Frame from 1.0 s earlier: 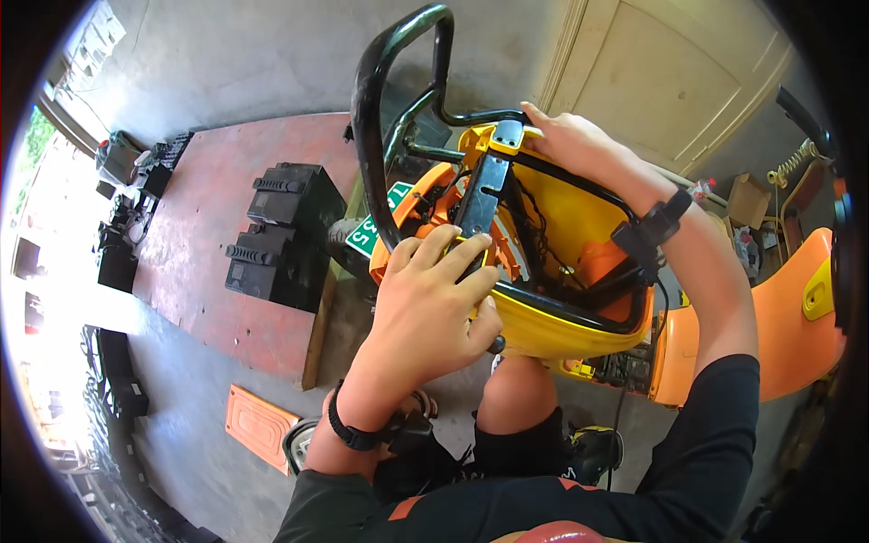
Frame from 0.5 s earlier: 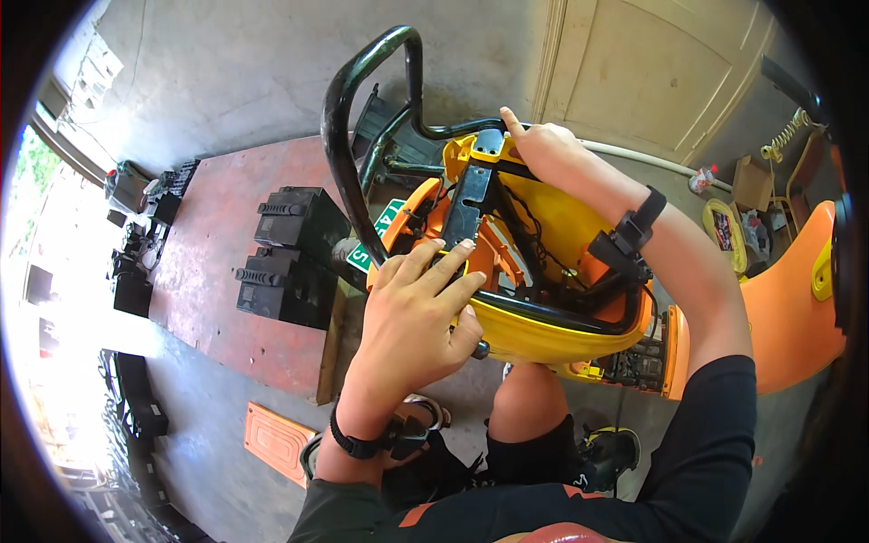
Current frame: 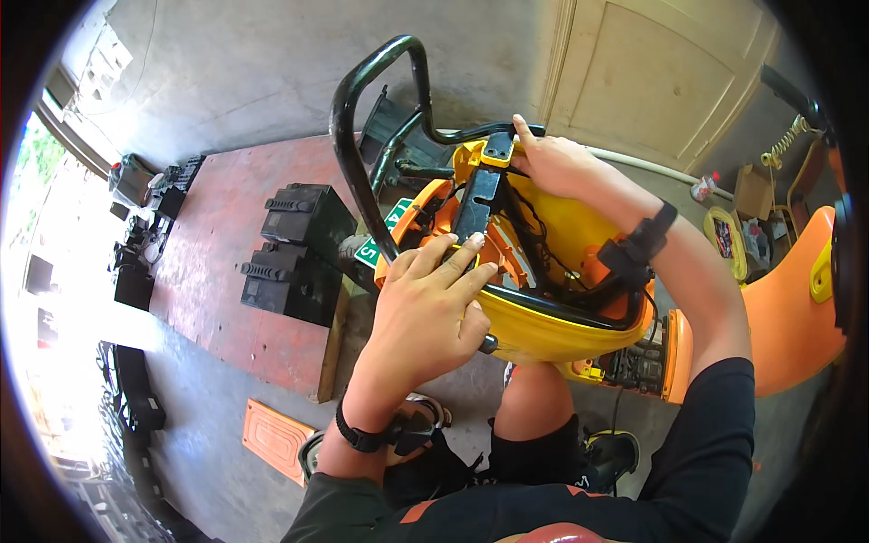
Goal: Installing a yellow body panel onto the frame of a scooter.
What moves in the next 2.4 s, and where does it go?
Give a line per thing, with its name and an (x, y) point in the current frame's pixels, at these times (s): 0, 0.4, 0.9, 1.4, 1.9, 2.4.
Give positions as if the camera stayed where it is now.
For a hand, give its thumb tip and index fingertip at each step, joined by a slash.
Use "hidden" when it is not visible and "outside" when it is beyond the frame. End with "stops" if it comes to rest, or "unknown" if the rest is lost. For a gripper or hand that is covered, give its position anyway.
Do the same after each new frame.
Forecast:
left hand: (469, 303)/(486, 265) (467, 306)/(485, 263) (472, 303)/(481, 261) (471, 302)/(484, 251) (506, 347)/(494, 272) (486, 346)/(483, 300)
right hand: (523, 159)/(522, 117) (497, 153)/(516, 122) (497, 150)/(518, 115) (502, 145)/(509, 118) (500, 151)/(495, 130) (505, 160)/(497, 135)

